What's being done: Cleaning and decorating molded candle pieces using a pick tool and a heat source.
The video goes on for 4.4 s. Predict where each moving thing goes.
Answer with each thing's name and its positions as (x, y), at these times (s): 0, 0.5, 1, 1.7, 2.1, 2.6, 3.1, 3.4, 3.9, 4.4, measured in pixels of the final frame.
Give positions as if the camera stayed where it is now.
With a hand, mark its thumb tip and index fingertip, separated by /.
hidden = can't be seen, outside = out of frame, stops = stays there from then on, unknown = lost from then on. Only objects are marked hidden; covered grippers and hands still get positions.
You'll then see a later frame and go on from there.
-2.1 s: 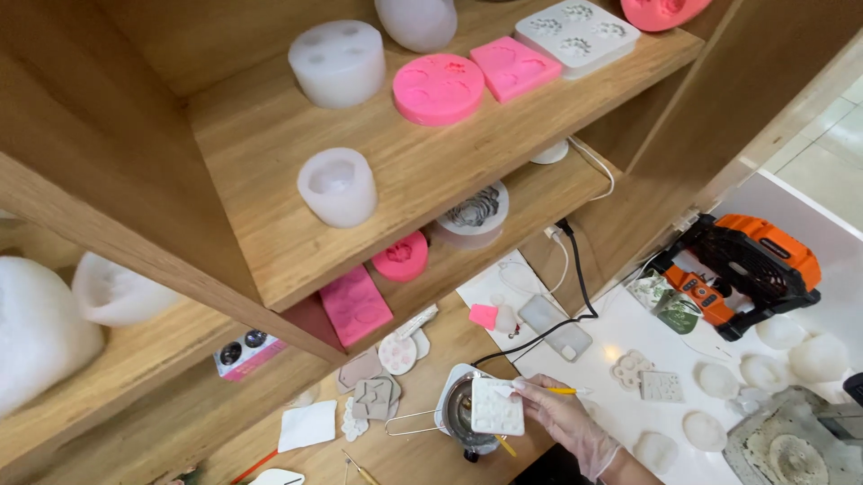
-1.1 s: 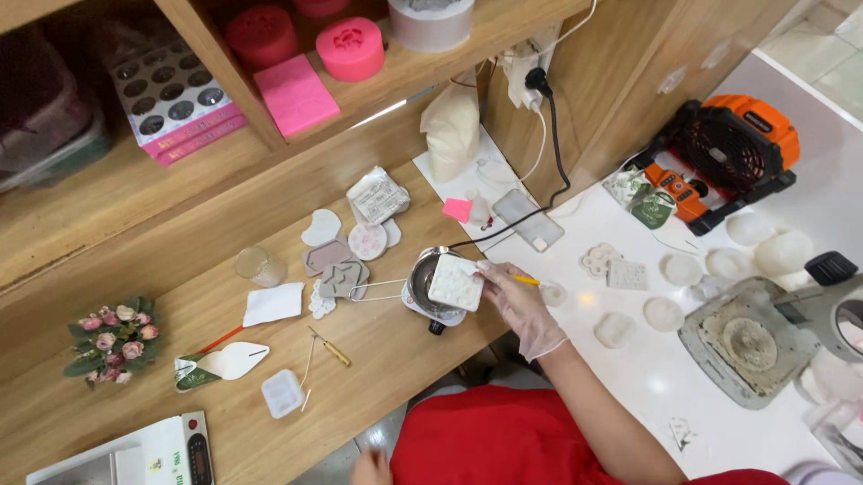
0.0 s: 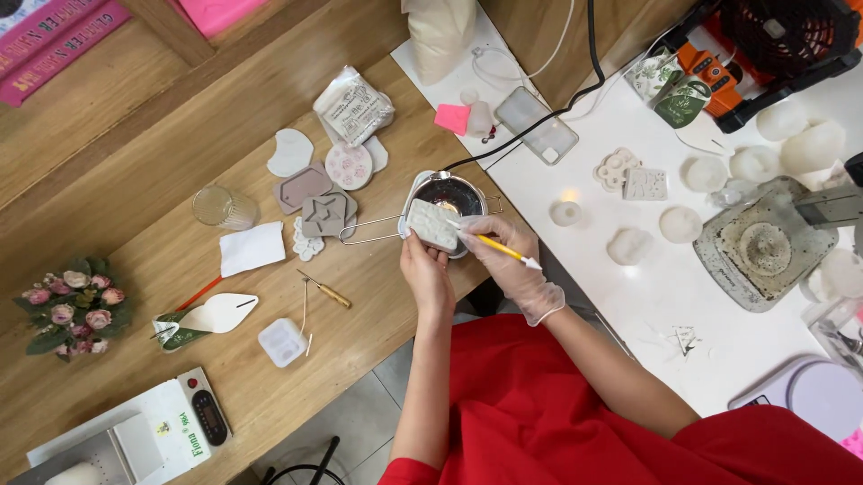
white square patterned silicone mold: (433, 225) (430, 220) (420, 200) (419, 187) (419, 187) (422, 186) (423, 188) (422, 188) (429, 194) (433, 193)
yellow sculpting tool with white tips: (499, 247) (496, 230) (497, 253) (490, 258) (488, 253) (485, 255) (487, 251) (486, 254) (487, 239) (485, 211)
left hand: (406, 228)/(419, 217) (405, 225)/(413, 213) (399, 211)/(394, 200) (400, 197)/(392, 187) (398, 196)/(387, 190) (403, 193)/(392, 183) (401, 193)/(392, 185) (401, 198)/(392, 191) (414, 205)/(410, 194) (422, 208)/(410, 195)
right hand: (461, 239)/(468, 233) (471, 225)/(470, 222) (471, 244)/(474, 239) (469, 247)/(469, 242) (468, 243)/(466, 240) (467, 246)/(463, 242) (470, 242)/(464, 239) (470, 244)/(465, 242) (467, 238)/(474, 233) (455, 214)/(460, 211)

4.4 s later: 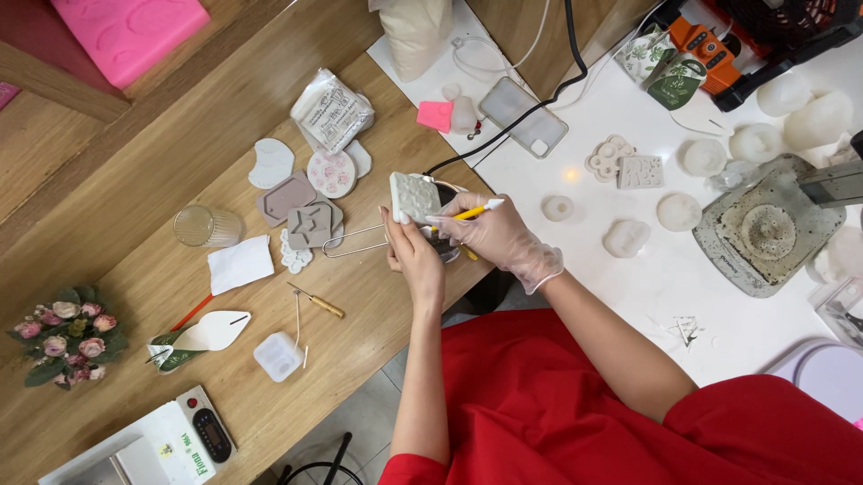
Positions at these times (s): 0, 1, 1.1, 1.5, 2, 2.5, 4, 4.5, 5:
white square patterned silicone mold: (415, 198) (409, 199) (408, 203) (425, 222) (433, 228) (440, 228) (413, 224) (418, 217) (427, 215)
yellow sculpting tool with white tips: (467, 216) (476, 210) (482, 214) (483, 234) (473, 245) (494, 235) (463, 268) (471, 262) (474, 265)
left hand: (405, 216)/(393, 202) (399, 216)/(387, 199) (394, 219)/(388, 200) (401, 233)/(409, 218) (401, 237)/(415, 224) (404, 232)/(422, 226) (407, 240)/(393, 220) (413, 234)/(400, 215) (411, 233)/(409, 215)
right hand: (435, 221)/(441, 217) (454, 216)/(463, 220) (458, 217)/(464, 218) (451, 234)/(458, 225) (443, 238)/(446, 234) (458, 235)/(463, 230) (434, 252)/(437, 259) (441, 246)/(445, 252) (441, 249)/(449, 254)

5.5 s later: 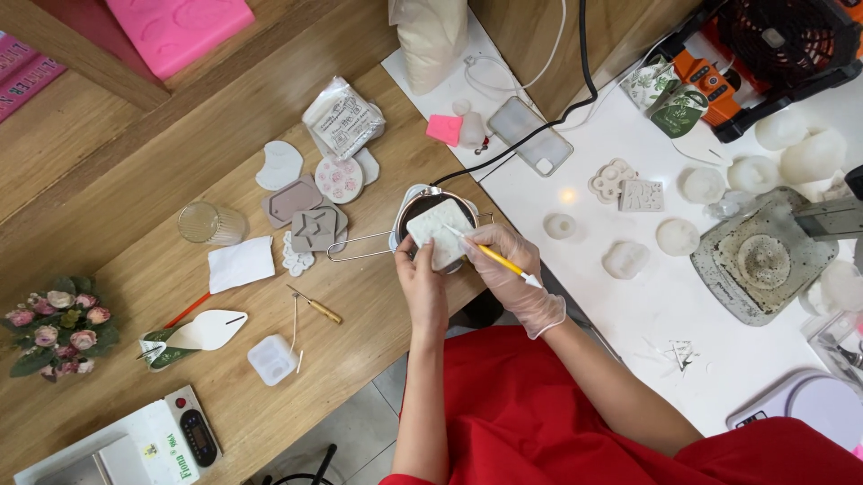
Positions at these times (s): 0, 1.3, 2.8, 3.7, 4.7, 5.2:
yellow sculpting tool with white tips: (495, 257) (478, 264) (475, 265) (479, 257) stops
left hand: (425, 241)/(415, 231) (396, 241)/(412, 226) stops
right hand: (463, 243)/(469, 247) (447, 249)/(457, 252) (444, 251)/(453, 253) (452, 242)/(459, 244) stops

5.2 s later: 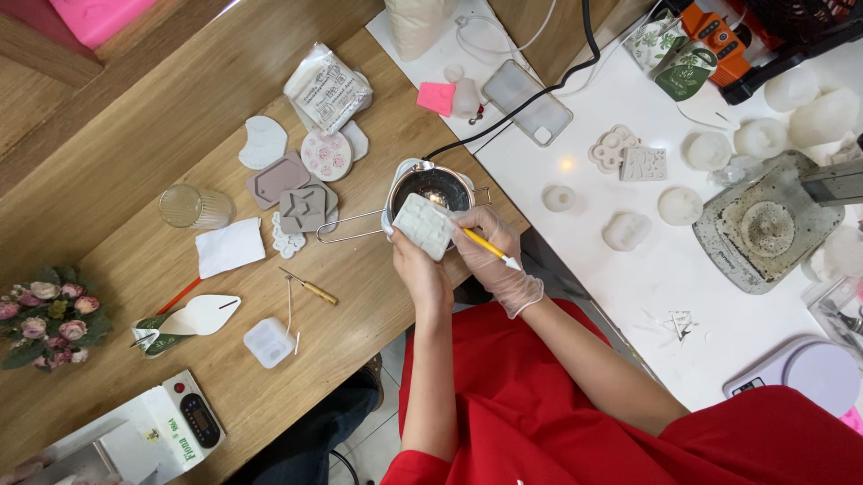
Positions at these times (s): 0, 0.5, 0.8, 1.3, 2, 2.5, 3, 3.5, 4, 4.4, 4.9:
right hand: (450, 228)/(458, 230) (445, 232)/(452, 238) (450, 227)/(457, 233) (450, 227)/(458, 233) (447, 225)/(454, 226) (439, 228)/(451, 232) stops

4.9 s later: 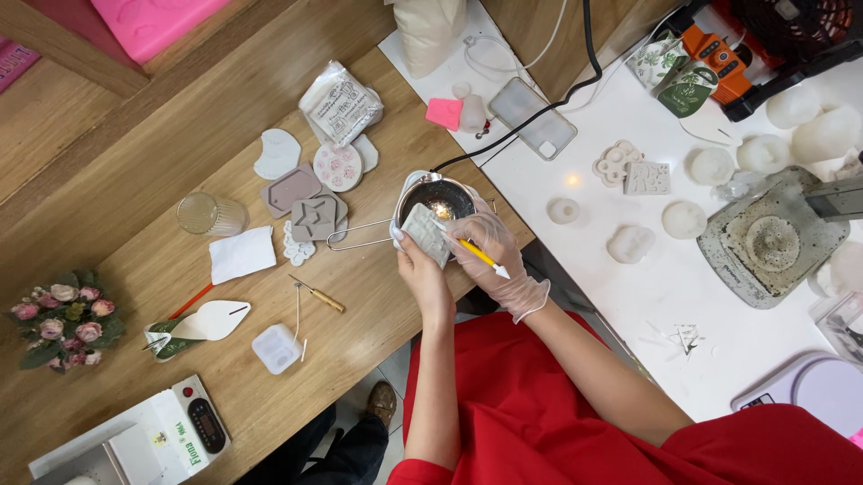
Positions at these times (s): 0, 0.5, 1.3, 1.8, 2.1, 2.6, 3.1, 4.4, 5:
white square patterned silicone mold: (427, 234) (427, 233) (427, 236) (431, 239) (420, 233) (414, 231) (415, 233) (407, 228) (411, 233)
yellow sculpting tool with white tips: (473, 251) (472, 250) (468, 256) (477, 242) (477, 250) (474, 263) (477, 256) (484, 266) (481, 262)
left hand: (398, 234)/(416, 221) (397, 234)/(416, 223) (397, 232)/(416, 224) (399, 230)/(415, 224) (385, 228)/(404, 220) (379, 229)/(399, 222) (377, 225)/(399, 223) (374, 223)/(392, 221) (383, 230)/(395, 226)
right hand: (441, 231)/(455, 242) (441, 231)/(454, 240) (435, 238)/(449, 240) (446, 227)/(459, 230) (446, 241)/(459, 241) (447, 247)/(458, 248) (448, 241)/(457, 242) (452, 249)/(462, 249) (454, 245)/(462, 250)

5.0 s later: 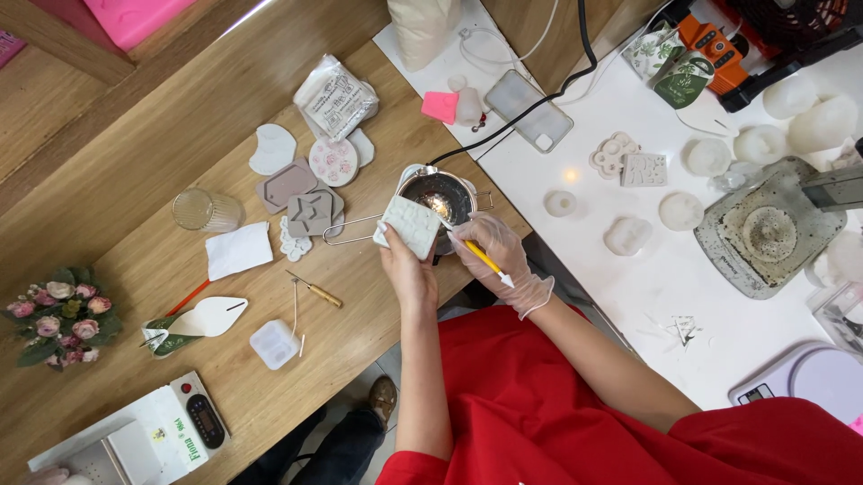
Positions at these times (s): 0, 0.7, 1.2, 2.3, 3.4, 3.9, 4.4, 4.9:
white square patterned silicone mold: (409, 226) (406, 224) (406, 222) (416, 222) (422, 222) (418, 224) (427, 225) (425, 225)
yellow sculpting tool with white tips: (479, 253) (480, 253) (480, 248) (473, 256) (478, 237) (492, 220) stops
left hand: (380, 223)/(392, 220) (379, 221)/(388, 216) (378, 218)/(391, 214) (382, 218)/(397, 215) (377, 224)/(407, 209) (379, 219)/(403, 211) (390, 223)/(410, 215) (390, 229)/(409, 219)
right hand: (451, 237)/(460, 241) (450, 237)/(460, 241) (451, 237)/(462, 240) (442, 237)/(453, 240) (443, 223)/(453, 224) (485, 205)/(471, 205) (492, 199)/(483, 209) (494, 202)/(486, 210)

